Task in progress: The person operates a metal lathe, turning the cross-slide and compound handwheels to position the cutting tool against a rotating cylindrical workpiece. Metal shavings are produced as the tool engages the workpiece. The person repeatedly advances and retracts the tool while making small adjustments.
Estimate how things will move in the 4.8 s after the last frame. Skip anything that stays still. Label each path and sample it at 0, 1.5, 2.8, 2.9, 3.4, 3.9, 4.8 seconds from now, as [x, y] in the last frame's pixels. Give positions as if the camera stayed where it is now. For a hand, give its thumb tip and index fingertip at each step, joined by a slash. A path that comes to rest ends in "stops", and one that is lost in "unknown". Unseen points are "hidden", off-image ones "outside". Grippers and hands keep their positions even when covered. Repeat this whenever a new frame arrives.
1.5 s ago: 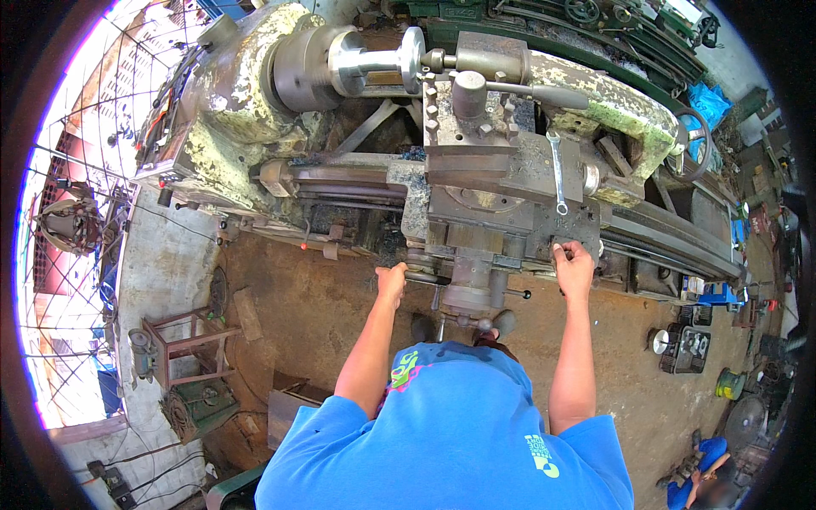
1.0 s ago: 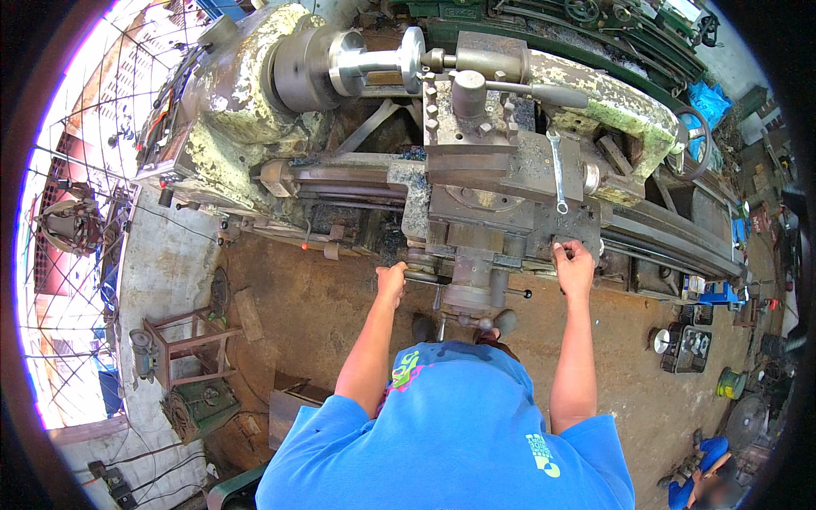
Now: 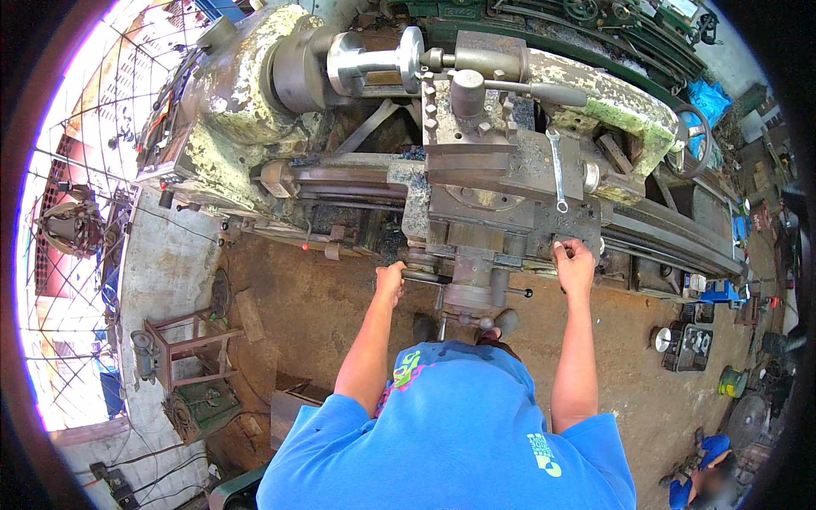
left hand: [402, 264]/[400, 273] [399, 263]/[397, 272] [410, 265]/[389, 270] [410, 264]/[392, 270] [397, 266]/[390, 266] [377, 307]/[375, 310] [409, 265]/[374, 272]
right hand: [559, 244]/[563, 248] [560, 244]/[563, 247] [560, 244]/[563, 250] [560, 243]/[563, 249] [560, 244]/[563, 250] [599, 264]/[597, 265] [532, 286]/[526, 289]

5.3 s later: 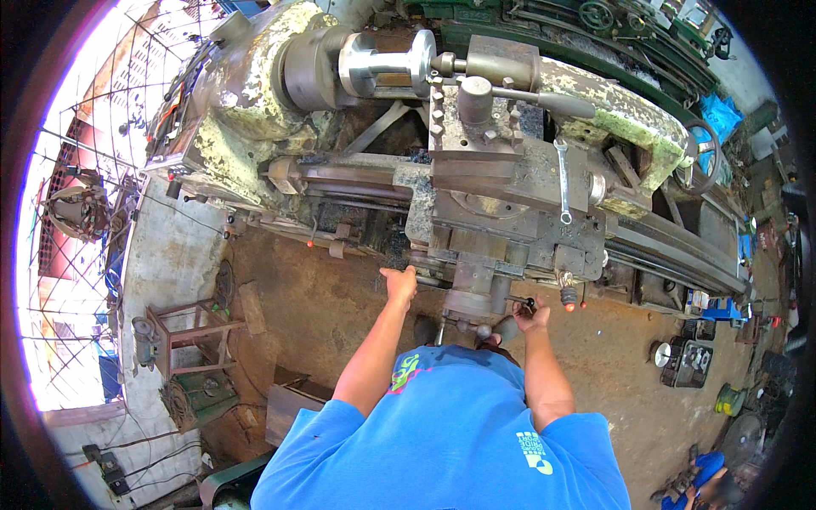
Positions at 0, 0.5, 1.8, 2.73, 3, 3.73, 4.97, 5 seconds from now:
right hand: [539, 294]/[530, 300] [540, 296]/[531, 301] [540, 296]/[529, 300] [581, 300]/[581, 300] [611, 276]/[611, 276] [572, 261]/[575, 261] stops

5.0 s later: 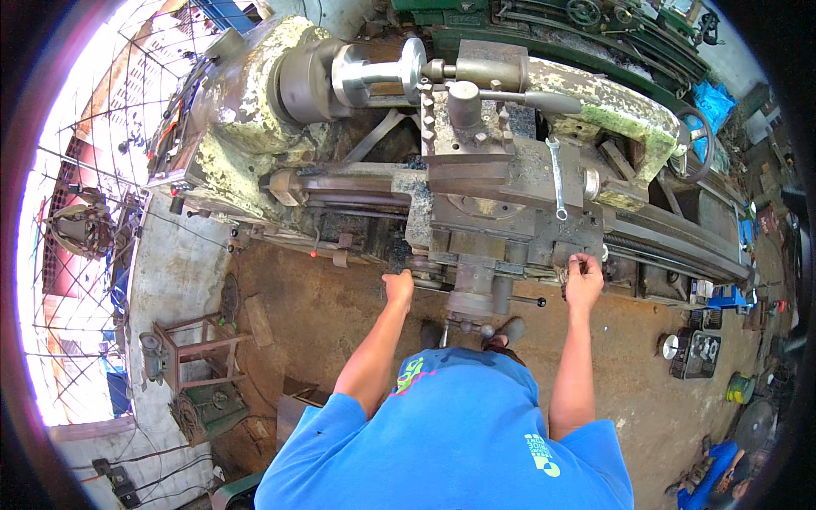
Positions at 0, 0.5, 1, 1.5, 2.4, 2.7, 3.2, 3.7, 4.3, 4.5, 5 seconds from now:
left hand: [406, 271]/[389, 278] [398, 271]/[401, 272] [414, 270]/[403, 269] [405, 270]/[401, 272] [421, 274]/[390, 284] [415, 274]/[386, 284] [408, 275]/[398, 280] stops
right hand: [573, 257]/[575, 259] [505, 296]/[513, 285] [459, 306]/[498, 289] [471, 311]/[489, 289] [490, 310]/[478, 296] [534, 296]/[529, 300] [537, 301]/[533, 308] [560, 308]/[560, 312] [555, 251]/[561, 249] [561, 248]/[566, 247] [562, 249]/[565, 248]

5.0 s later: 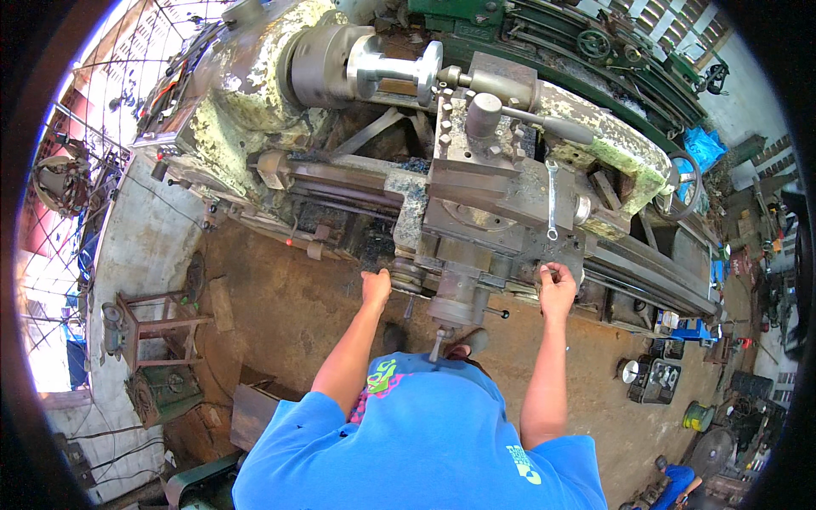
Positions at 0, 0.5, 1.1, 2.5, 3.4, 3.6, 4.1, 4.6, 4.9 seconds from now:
left hand: [383, 269]/[373, 275] [383, 270]/[374, 275] [381, 269]/[374, 274] [382, 266]/[365, 274] [398, 275]/[361, 279] stops

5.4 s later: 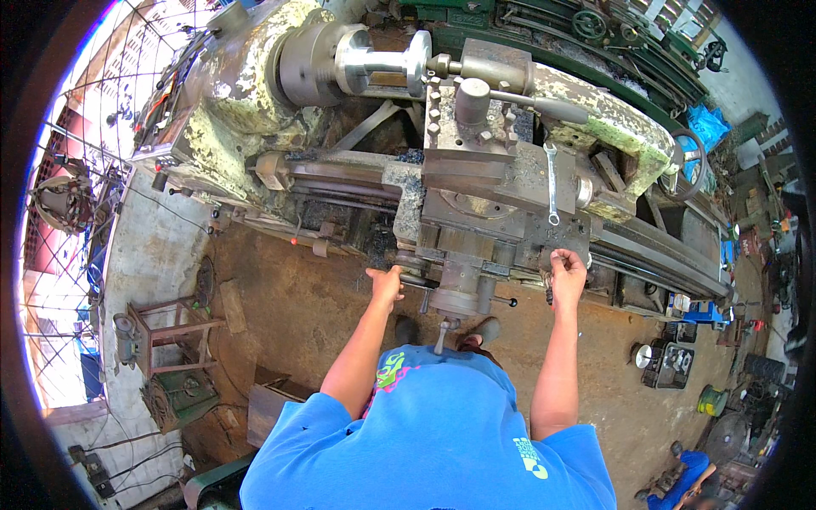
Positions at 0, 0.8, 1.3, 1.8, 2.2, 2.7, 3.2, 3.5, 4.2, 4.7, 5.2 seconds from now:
metal carriage handwheel: [408, 279] [407, 280] [407, 280] [408, 280] [403, 279] [404, 279] [393, 281] [377, 290] [382, 272] [404, 278] [402, 277]
left hand: [400, 268]/[365, 272] [398, 267]/[371, 271] [396, 265]/[381, 271] [395, 266]/[382, 271] [376, 259]/[348, 259] [401, 274]/[370, 267] [386, 269]/[356, 270] [375, 278]/[362, 274] [383, 259]/[372, 258] [395, 262]/[370, 268] [387, 260]/[374, 271]
right hand: [553, 253]/[554, 253] [554, 253]/[555, 253] [554, 253]/[555, 253] [554, 253]/[555, 252] [554, 252]/[555, 252] [544, 257]/[546, 255] [532, 268]/[535, 263] [523, 269]/[522, 265] [535, 257]/[539, 253] [554, 254]/[558, 253] [550, 257]/[553, 254]

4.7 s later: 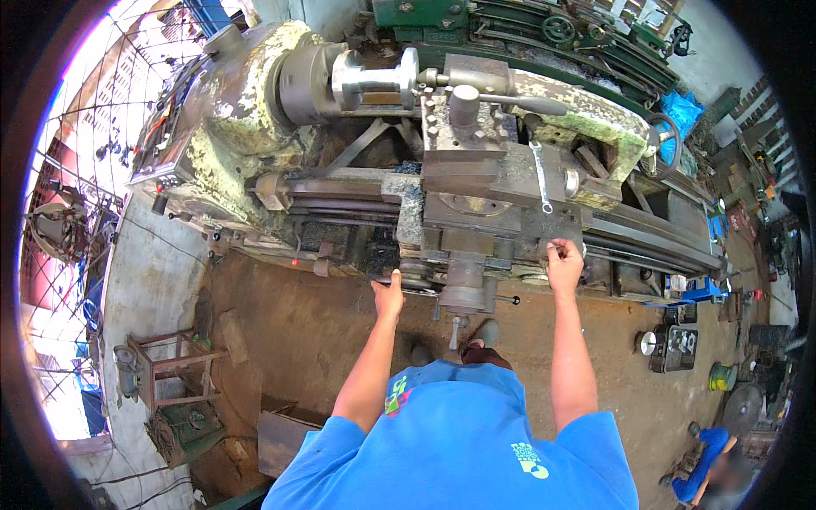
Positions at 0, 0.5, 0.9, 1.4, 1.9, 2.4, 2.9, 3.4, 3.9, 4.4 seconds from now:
right hand: [550, 245]/[554, 244] [547, 248]/[550, 245] [540, 249]/[544, 247] [545, 253]/[547, 251] [515, 298]/[509, 303] [524, 290]/[510, 298] [525, 294]/[513, 301] [550, 294]/[548, 299] [559, 258]/[561, 259] [557, 259]/[558, 259]

